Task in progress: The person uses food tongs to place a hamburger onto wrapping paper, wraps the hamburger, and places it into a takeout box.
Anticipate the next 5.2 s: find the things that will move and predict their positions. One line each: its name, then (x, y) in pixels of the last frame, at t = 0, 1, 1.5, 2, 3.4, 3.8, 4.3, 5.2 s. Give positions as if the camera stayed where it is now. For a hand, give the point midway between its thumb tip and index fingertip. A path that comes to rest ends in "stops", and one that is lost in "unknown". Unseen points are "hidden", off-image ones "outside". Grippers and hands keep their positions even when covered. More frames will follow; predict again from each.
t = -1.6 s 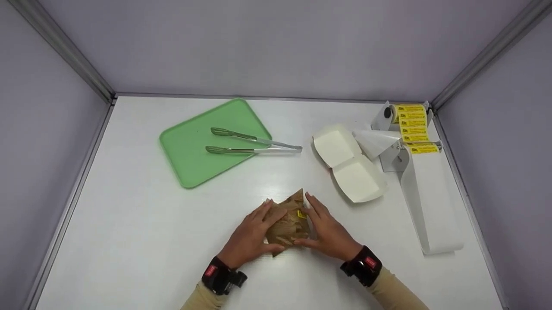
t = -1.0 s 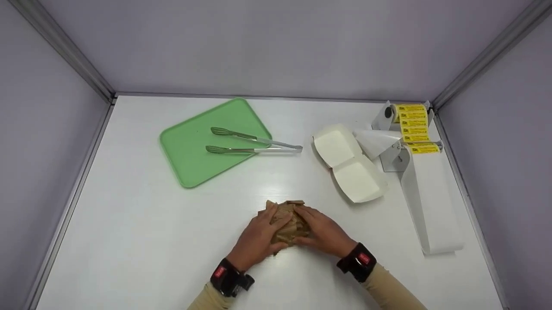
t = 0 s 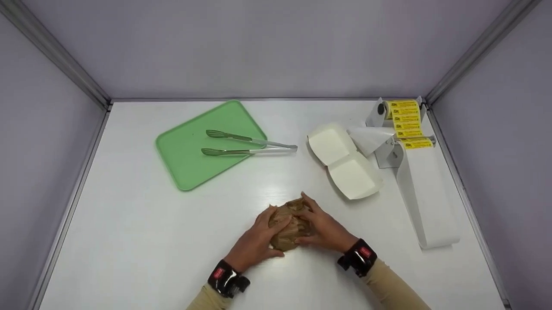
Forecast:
hamburger wrapped in brown paper: (289, 225) (291, 227) (310, 218) (335, 198) (350, 182) (341, 186) (325, 205) (303, 219)
red and white clamshell takeout box: (342, 161) (342, 161) (342, 161) (342, 161) (342, 161) (336, 166) (321, 183) (298, 196)
left hand: (288, 234) (290, 229) (308, 222) (331, 202) (349, 183) (341, 188) (326, 205) (300, 218)
right hand: (293, 224) (298, 225) (317, 215) (341, 196) (359, 177) (349, 183) (333, 204) (312, 218)

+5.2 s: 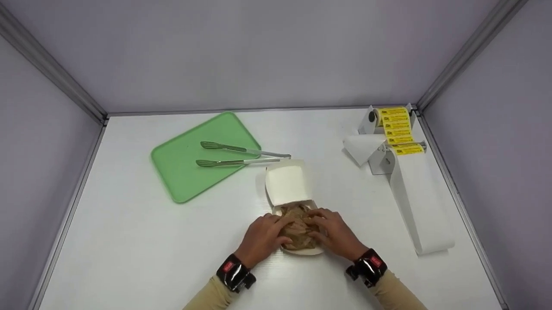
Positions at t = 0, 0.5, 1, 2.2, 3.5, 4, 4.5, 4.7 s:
hamburger wrapped in brown paper: (298, 227) (288, 229) (286, 228) (285, 237) hidden hidden hidden hidden
red and white clamshell takeout box: (292, 205) (287, 207) (287, 205) (287, 222) (286, 226) (287, 221) (287, 206) (288, 204)
left hand: (295, 227) (259, 184) (264, 175) (271, 205) (275, 231) (274, 228) (273, 206) (272, 200)
right hand: (307, 227) (299, 228) (297, 228) (298, 224) (301, 231) (301, 225) (300, 202) (300, 196)

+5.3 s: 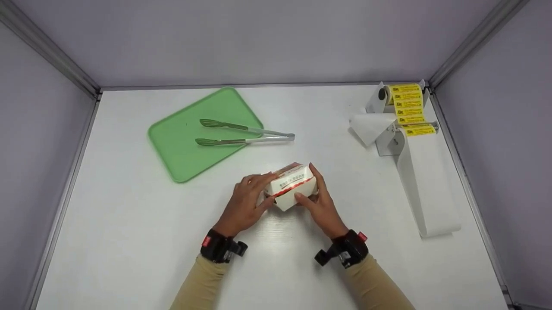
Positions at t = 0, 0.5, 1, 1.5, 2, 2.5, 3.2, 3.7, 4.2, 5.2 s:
red and white clamshell takeout box: (292, 186) (291, 188) (293, 188) (294, 190) (293, 191) (289, 193) (292, 193) (291, 194) (289, 199) hidden
left hand: (277, 184) (283, 185) (291, 181) (292, 184) (288, 193) (277, 195) (277, 198) (284, 206) (286, 208) unknown
right hand: (303, 177) (302, 177) (304, 177) (303, 177) (305, 182) (302, 189) (303, 196) (305, 199) (301, 203) unknown

